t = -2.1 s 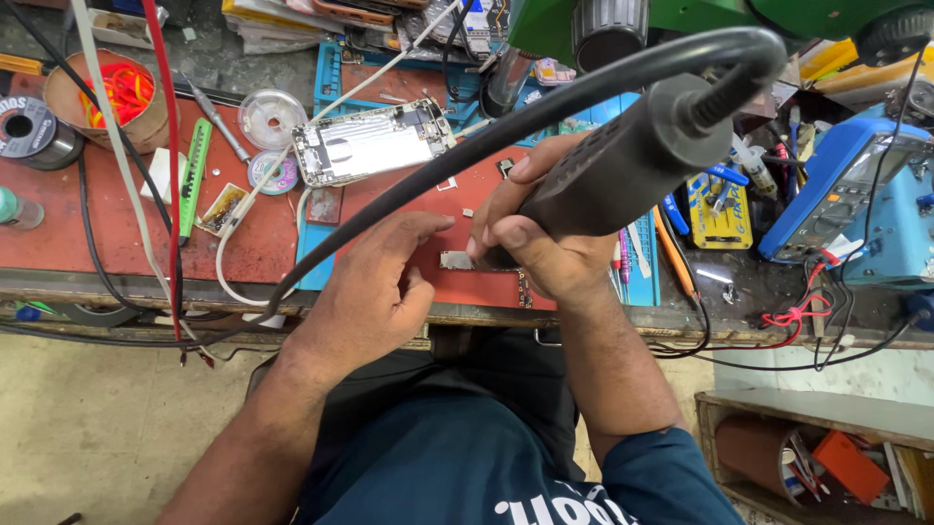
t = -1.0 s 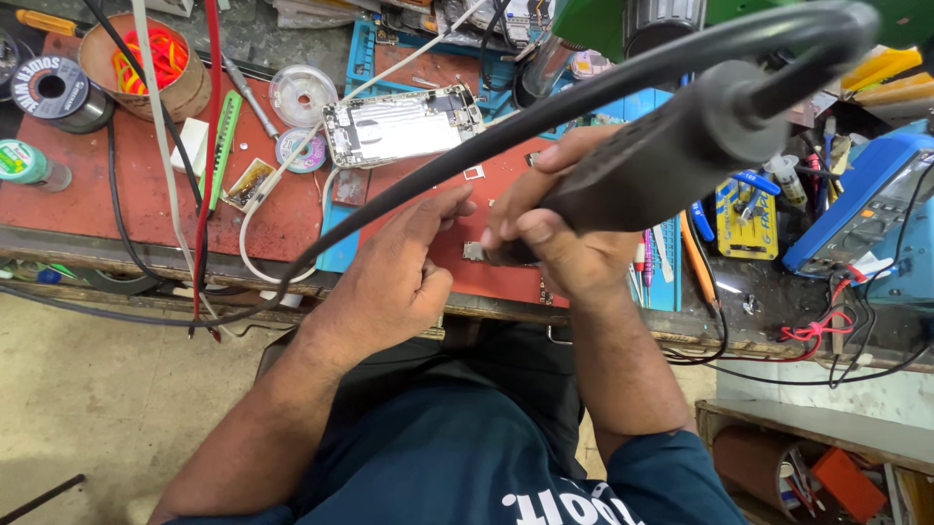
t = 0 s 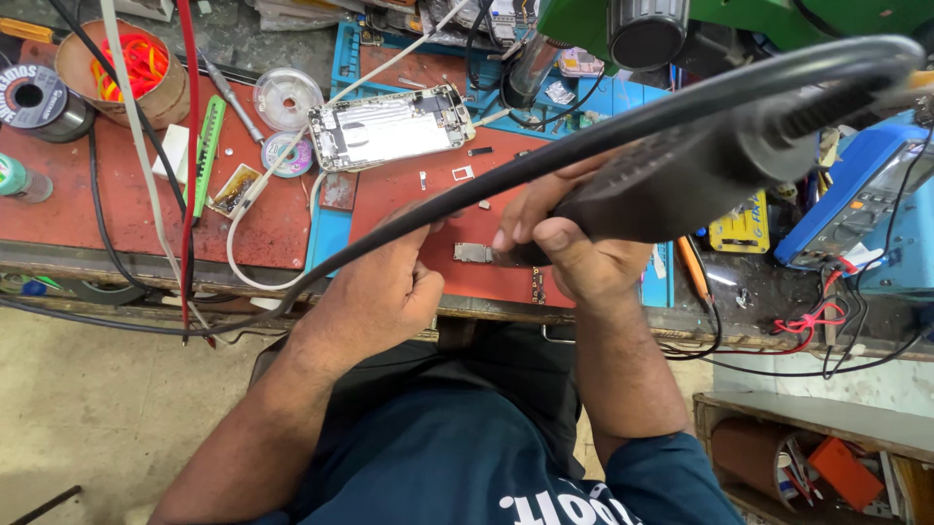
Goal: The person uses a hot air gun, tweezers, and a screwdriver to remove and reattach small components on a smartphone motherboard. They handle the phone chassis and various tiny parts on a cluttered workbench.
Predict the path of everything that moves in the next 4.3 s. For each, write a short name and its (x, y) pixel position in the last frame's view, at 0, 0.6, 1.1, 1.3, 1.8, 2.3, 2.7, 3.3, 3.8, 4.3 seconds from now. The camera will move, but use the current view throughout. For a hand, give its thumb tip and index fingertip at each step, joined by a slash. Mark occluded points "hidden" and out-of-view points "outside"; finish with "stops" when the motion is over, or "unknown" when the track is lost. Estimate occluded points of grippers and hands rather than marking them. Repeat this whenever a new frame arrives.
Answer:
black hot air gun: (671, 175) (364, 366) outside outside hidden hidden hidden hidden hidden hidden
silver phone chassis: (391, 127) (391, 127) (391, 127) (391, 127) (391, 127) (391, 127) (391, 127) (425, 133) (430, 135) (489, 359)
left hand: (422, 267)/(449, 192) (310, 521)/(295, 510) outside outside outside (444, 311)/(440, 269) (420, 264)/(419, 226) (410, 175)/(414, 65) (413, 181)/(418, 40) (479, 401)/(516, 288)
right hand: (546, 228)/(562, 162) (332, 410)/(305, 386) (322, 440)/(322, 416) (430, 387)/(422, 359) (546, 446)/(510, 422) (526, 436)/(513, 424) (536, 432)/(547, 420) (531, 421)/(531, 422) (524, 434)/(526, 432) (542, 388)/(528, 345)

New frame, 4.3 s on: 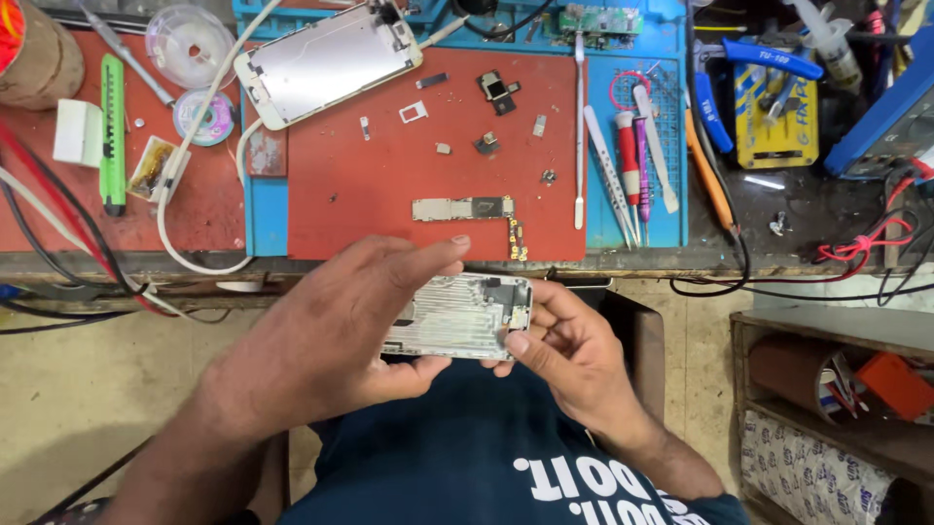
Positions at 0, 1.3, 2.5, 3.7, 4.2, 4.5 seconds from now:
silver phone chassis: (450, 316) (383, 354) (399, 312) (386, 302) stops
L-shaped phone motherboard: (468, 209) hidden (482, 226) (432, 276) (429, 280) (427, 282)
left hand: (434, 370)/(455, 240) (368, 350)/(368, 266) (385, 346)/(335, 246) (386, 341)/(336, 238) (367, 338)/(343, 234) (363, 332)/(342, 228)
right hand: (517, 340)/(503, 290) (433, 214)/(401, 188) (497, 250)/(499, 225) (435, 308)/(433, 297) (426, 314)/(429, 303) (427, 319)/(430, 309)

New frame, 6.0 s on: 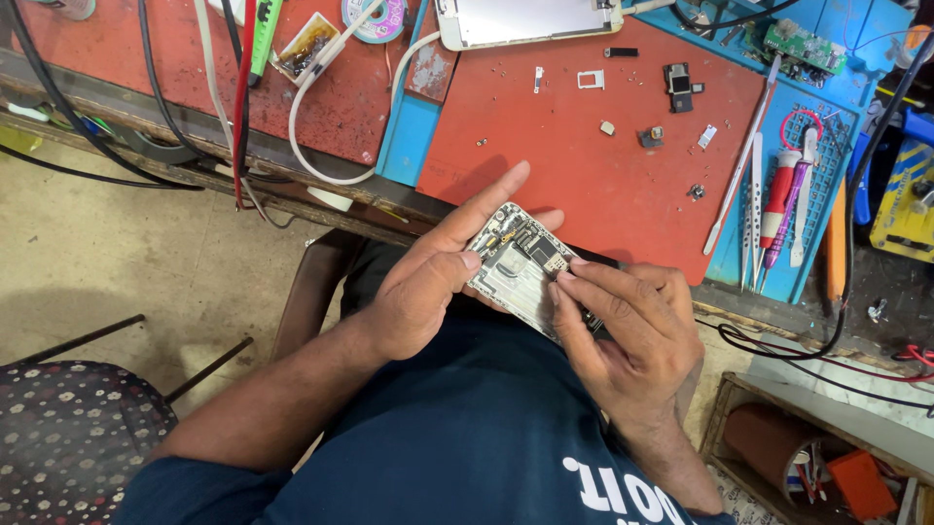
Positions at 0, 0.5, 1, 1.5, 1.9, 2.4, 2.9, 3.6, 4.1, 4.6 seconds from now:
silver phone chassis: (531, 271) (529, 273) (528, 283) (544, 279) (558, 303) (549, 311) (545, 313) (541, 312) (558, 298) (597, 308)
L-shaped phone motherboard: (550, 260) (548, 261) (545, 267) (545, 255) (557, 282) (554, 294) (549, 293) (547, 289) (552, 269) (573, 294)
left hand: (470, 265)/(523, 173) (485, 256)/(524, 176) (482, 262)/(524, 188) (490, 254)/(511, 199) (532, 301)/(537, 254) (530, 311)/(549, 256) (526, 310)/(551, 254) (525, 305)/(548, 254) (524, 280)/(526, 247) (545, 321)/(582, 283)
right hand: (557, 292)/(565, 275) (551, 295)/(560, 279) (546, 298)/(552, 284) (610, 334)/(646, 280) (577, 322)/(605, 295) (564, 309)/(588, 294) (561, 311)/(577, 293) (558, 312)/(573, 293) (614, 323)/(661, 288) (661, 270)/(691, 241)

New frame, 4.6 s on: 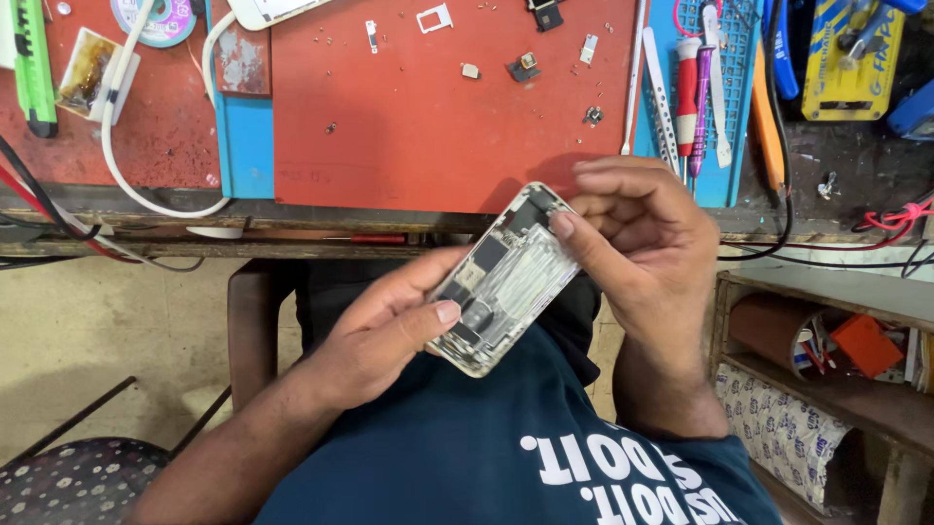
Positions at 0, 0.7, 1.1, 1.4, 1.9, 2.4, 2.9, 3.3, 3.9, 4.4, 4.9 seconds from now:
silver phone chassis: (505, 280) (550, 197) (551, 186) (566, 176) (567, 174) (490, 247) (449, 250) stops
L-shaped phone motherboard: (476, 271) (523, 242) (533, 233) (546, 216) (539, 199) (483, 217) (465, 222) (463, 209) (466, 207) (470, 216) (470, 214)
left hand: (451, 310)/(491, 253) (521, 294)/(531, 202) (512, 250)/(549, 175) (526, 223)/(565, 170) (526, 217)/(545, 149) (458, 256)/(457, 156) (429, 250)/(426, 146) (427, 242)/(409, 140) (395, 226)/(411, 139) (409, 228)/(400, 138) (410, 231)/(399, 137)
right hand: (565, 220)/(587, 180) (526, 275)/(551, 232) (536, 265)/(559, 226) (544, 246)/(569, 208) (595, 211)/(603, 184) (550, 262)/(606, 208) (477, 241)/(479, 205) (472, 242)/(490, 207) stops

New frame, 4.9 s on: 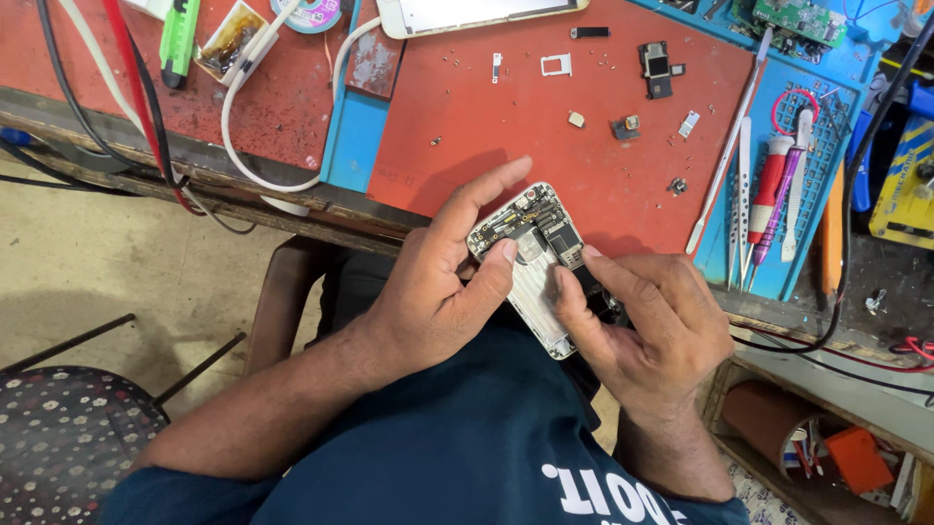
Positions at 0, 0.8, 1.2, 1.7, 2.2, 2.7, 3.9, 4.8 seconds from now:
silver phone chassis: (543, 270) (541, 270) (543, 264) (544, 266) (543, 270) (544, 269) (562, 269) (570, 274)
left hand: (512, 251)/(522, 164) (510, 254)/(513, 155) (511, 251)/(528, 169) (513, 249)/(530, 169) (515, 254)/(530, 170) (515, 254)/(530, 170) (514, 254)/(523, 167) (540, 270)/(549, 231)
right hand: (558, 273)/(595, 251) (559, 273)/(588, 252) (561, 273)/(590, 248) (561, 276)/(591, 248) (562, 276)/(594, 249) (560, 277)/(593, 250) (603, 347)/(660, 263) (763, 245)/(780, 245)

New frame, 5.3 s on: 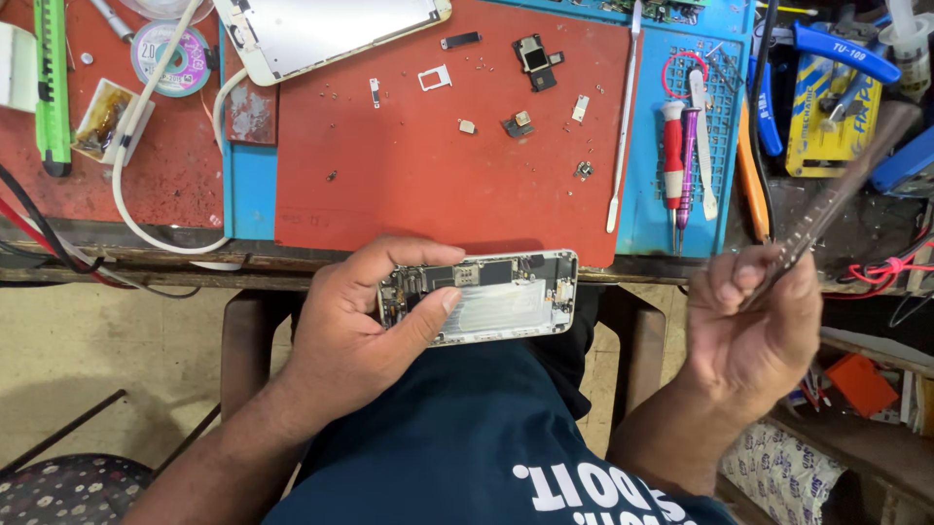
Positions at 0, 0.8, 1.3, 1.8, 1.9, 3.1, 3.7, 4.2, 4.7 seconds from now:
silver phone chassis: (477, 298) (518, 336) (511, 340) (497, 329) (489, 315) (468, 277) (471, 313) (487, 288) (503, 349)
L-shaped phone motherboard: (463, 274) (506, 319) (502, 322) (490, 308) (480, 294) (461, 255) (474, 299) (512, 277) (524, 344)
perforated metal tweezers: (825, 211) (639, 305) (631, 307) hidden hidden (580, 298) (576, 272) (595, 291) (585, 294)
left hand: (452, 300)/(456, 266) (490, 338)/(498, 294) (487, 326)/(493, 291) (474, 306)/(477, 278) (467, 294)/(468, 266) (447, 255)/(445, 210) (464, 293)/(481, 205) (501, 279)/(483, 203) (513, 345)/(509, 259)
right hand: (787, 278)/(768, 267) (542, 329)/(556, 304) (540, 332)/(552, 316) (569, 319)/(589, 293) (617, 304)/(621, 294) (508, 270)/(530, 265) (536, 318)/(537, 276) (559, 322)/(556, 293) (524, 323)/(534, 278)

